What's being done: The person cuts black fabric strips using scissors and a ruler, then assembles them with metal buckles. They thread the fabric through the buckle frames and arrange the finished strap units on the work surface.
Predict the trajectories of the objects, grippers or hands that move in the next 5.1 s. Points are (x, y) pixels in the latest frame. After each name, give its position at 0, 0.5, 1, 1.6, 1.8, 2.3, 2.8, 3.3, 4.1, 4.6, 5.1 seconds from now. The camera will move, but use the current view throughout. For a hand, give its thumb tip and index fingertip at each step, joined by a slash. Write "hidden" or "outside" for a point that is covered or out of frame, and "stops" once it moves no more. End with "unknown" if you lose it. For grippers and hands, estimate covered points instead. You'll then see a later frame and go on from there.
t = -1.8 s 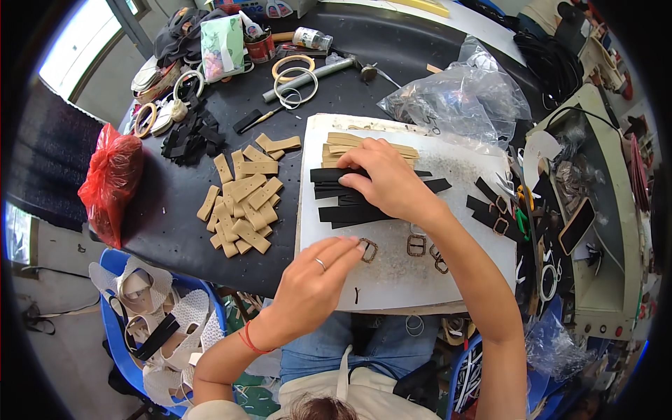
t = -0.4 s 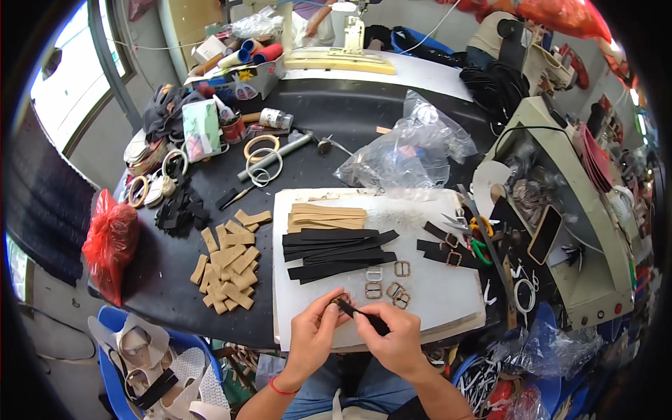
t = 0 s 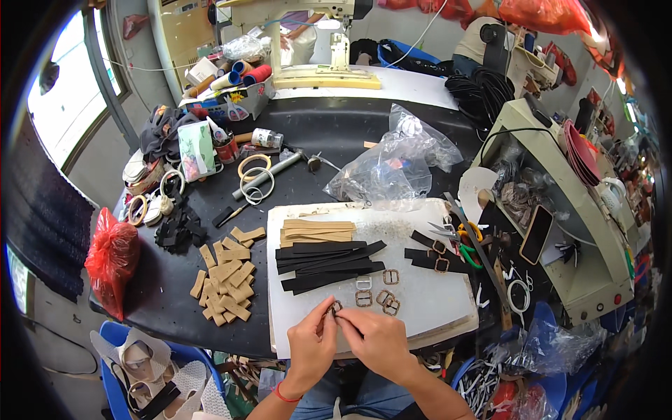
black fabric strip: (351, 324) (359, 319) (364, 327) (361, 325) (354, 307) (354, 325) (361, 328) (355, 326) (353, 354) (347, 344) (347, 332)
bronze metal buckle: (335, 309) (347, 315) (353, 328) (356, 326) (341, 315) (349, 311) (363, 317) (361, 331) (358, 352) (357, 343) (355, 331)
left hand: (332, 316)/(331, 299) (340, 325)/(344, 308) (347, 336)/(348, 317) (350, 337)/(346, 318) (344, 328)/(335, 305) (349, 328)/(341, 299) (353, 331)/(355, 310) (346, 333)/(352, 314) (345, 354)/(348, 335) (333, 346)/(333, 327) (298, 325)/(298, 313)
right hand: (344, 321)/(346, 316) (350, 322)/(357, 314) (358, 329)/(362, 319) (364, 327)/(366, 305) (383, 306)/(406, 268) (364, 322)/(361, 329) (369, 319)/(366, 330) (367, 314)/(358, 321) (359, 367)/(355, 341) (359, 359)/(356, 332) (355, 348)/(354, 323)

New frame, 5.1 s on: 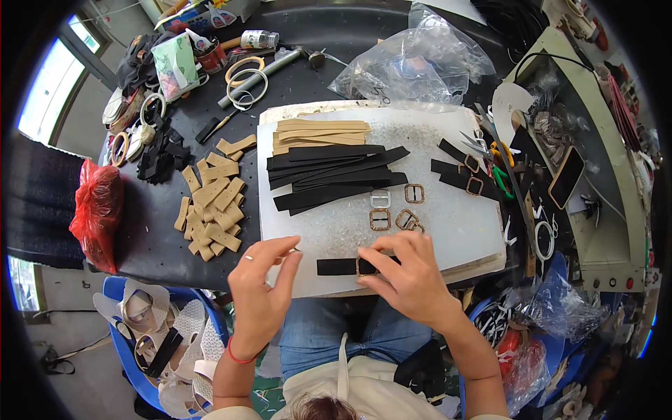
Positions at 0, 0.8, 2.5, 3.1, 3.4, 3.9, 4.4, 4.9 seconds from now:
black fabric strip: (357, 266) (469, 188) stops
bronze metal buckle: (366, 266) (479, 192) stops
black fabric strip: hidden hidden (398, 258) (405, 260) (407, 253) (403, 261) (411, 261) (391, 249)
bronze metal buckle: (379, 219) (379, 219) (378, 236) (386, 238) (387, 246) (392, 260) (393, 266) (382, 240)
left hand: (295, 257)/(294, 241) (345, 232)/(349, 221) (371, 248)/(371, 219) (375, 243)/(375, 221) (377, 258)/(383, 238) (383, 275)/(384, 248) (387, 275)/(389, 247) (373, 256)/(369, 234)
right hand: (365, 284)/(366, 253) (415, 237)/(412, 215) (394, 254)/(397, 248) (393, 250)/(398, 241) (394, 249)/(398, 242) (401, 265)/(405, 251) (405, 256)/(423, 224) (403, 254)/(397, 263)

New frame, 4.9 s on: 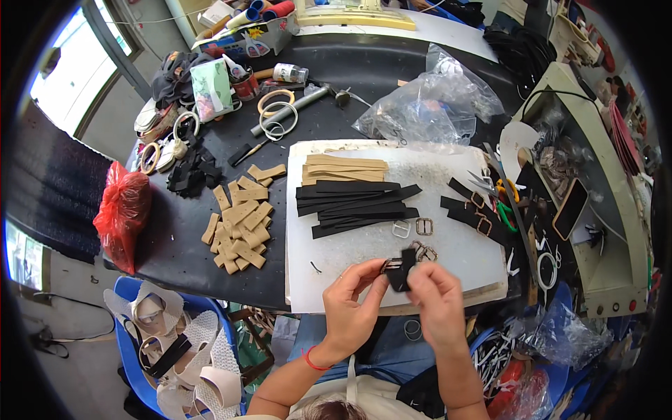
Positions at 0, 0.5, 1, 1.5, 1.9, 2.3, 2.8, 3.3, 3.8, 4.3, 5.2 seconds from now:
black fabric strip: (400, 273) (396, 274) (399, 284) (375, 297) (361, 298) (366, 285) (368, 281) (373, 310) (417, 273) (472, 235) (472, 235)
bronze metal buckle: (393, 265) (392, 276) (391, 288) (376, 298) (373, 298) (377, 285) (378, 282) (382, 312) (426, 274) (478, 238) (478, 238)
black fabric strip: hidden hidden hidden hidden hidden hidden hidden hidden hidden (358, 212) (428, 220)
bronze metal buckle: (417, 250) (417, 250) (417, 250) (417, 250) (417, 250) (417, 250) (417, 250) (417, 250) (417, 250) (410, 250) (399, 249)
left hand: (384, 279)/(382, 260) (383, 283)/(392, 261) (365, 303)/(370, 283) (367, 301)/(371, 279) (356, 300)/(361, 281) (328, 289)/(324, 257) (311, 292)/(309, 276) (375, 313)/(377, 305) (364, 286)/(364, 268) (334, 223)/(333, 218) (389, 258)/(398, 238)
right hand: (410, 277)/(405, 285) (406, 268)/(398, 275) (441, 255)/(436, 259) (381, 308)/(392, 271) (372, 312)/(373, 284) (383, 307)/(385, 272) (377, 296)/(379, 268) (383, 329)/(383, 293) (420, 291)/(430, 263) (365, 226)/(365, 212) (434, 239)/(440, 229)

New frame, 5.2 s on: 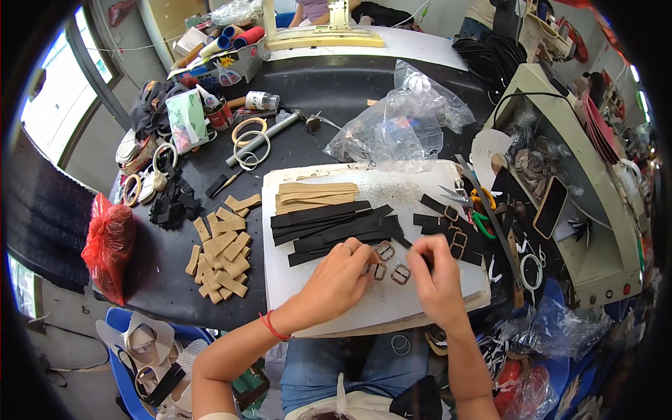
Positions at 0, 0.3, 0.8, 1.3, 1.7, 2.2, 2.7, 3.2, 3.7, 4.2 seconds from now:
black fabric strip: (404, 239) (412, 267) (409, 277) (406, 283) (409, 284) (352, 313) (346, 304) (356, 302) (361, 323) (362, 285)
bronze metal buckle: (377, 270) (385, 274) (371, 279) (355, 301) (341, 320) (350, 309) (354, 299) (366, 303) (373, 326) (359, 317)
left hand: (369, 278)/(376, 259) (375, 275)/(384, 263) (369, 287)/(378, 270) (345, 302)/(352, 291) (337, 321)/(332, 302) (342, 315)/(351, 290) (337, 306)/(340, 277) (346, 311)/(352, 285) (361, 334)/(360, 316) (359, 322)/(351, 299)
right hand: (411, 257)/(417, 247) (410, 284)/(415, 260) (406, 293)/(407, 285) (406, 295)/(407, 288) (410, 292)/(409, 282) (360, 321)/(363, 317) (355, 311)/(355, 308) (359, 307)/(365, 293) (370, 330)/(368, 318) (399, 278)/(437, 231)

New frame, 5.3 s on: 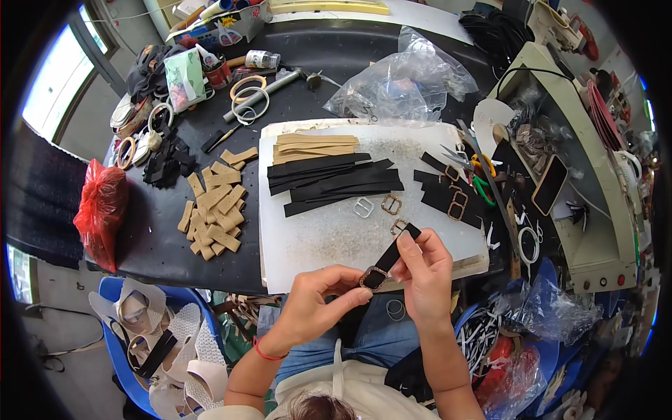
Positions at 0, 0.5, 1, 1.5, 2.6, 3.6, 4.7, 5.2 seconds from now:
black fabric strip: (388, 259) (343, 285) (344, 279) (450, 204) (445, 210) stops
bronze metal buckle: (373, 278) (356, 286) (359, 281) (457, 204) (453, 213) stops
black fabric strip: hidden hidden hidden hidden hidden (414, 263) (377, 245) (379, 243)
silver metal buckle: (362, 207) (362, 207) (362, 207) (362, 207) (362, 207) hidden (360, 241) (371, 241)
left hand: (366, 295)/(367, 278) (341, 282)/(348, 277) (339, 276)/(342, 257) (306, 225)/(307, 214) (324, 195)/(324, 185) (363, 219)/(369, 202) (354, 248)/(358, 231) (361, 248)/(366, 235)
right hand: (404, 236)/(403, 245) (351, 305)/(355, 270) (358, 298)/(359, 264) (451, 217)/(464, 196) (453, 208)/(466, 187) (413, 274)/(406, 268) (369, 243)/(373, 237) (387, 248)/(389, 238)

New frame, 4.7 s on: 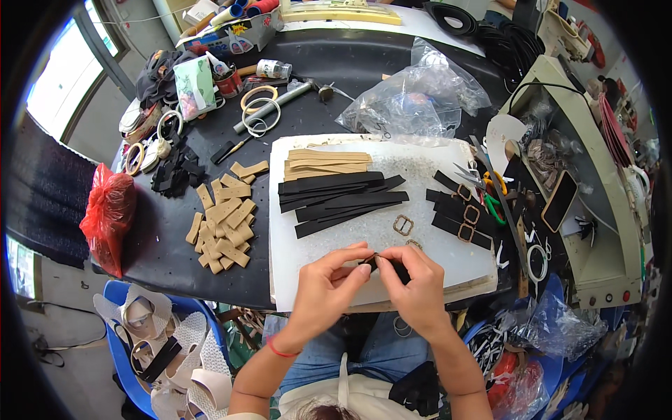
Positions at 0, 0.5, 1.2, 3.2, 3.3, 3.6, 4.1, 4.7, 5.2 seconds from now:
black fabric strip: (388, 267) (395, 263) (361, 284) (454, 212) stops
silver metal buckle: (371, 260) (383, 261) (364, 266) (464, 216) stops
black fabric strip: hidden hidden hidden hidden hidden (352, 200) (450, 241) (400, 280) (402, 276)
bronze metal buckle: (414, 246) (414, 246) (414, 246) (414, 246) (414, 246) (414, 246) (396, 252) (373, 260) (383, 266)
left hand: (365, 268)/(369, 250) (372, 267)/(377, 253) (353, 277)/(348, 257) (316, 234)/(315, 222) (313, 235)/(313, 223) (400, 273)/(406, 262) (407, 260)/(411, 243) (366, 253)/(379, 245) (376, 271)/(386, 249)
right hand: (380, 262)/(384, 256) (398, 268)/(400, 258) (379, 279)/(372, 292) (447, 223)/(455, 204) (402, 217)/(406, 206) (359, 204)/(359, 195) (455, 246)/(453, 237) (403, 284)/(404, 280) (389, 271)/(391, 267)

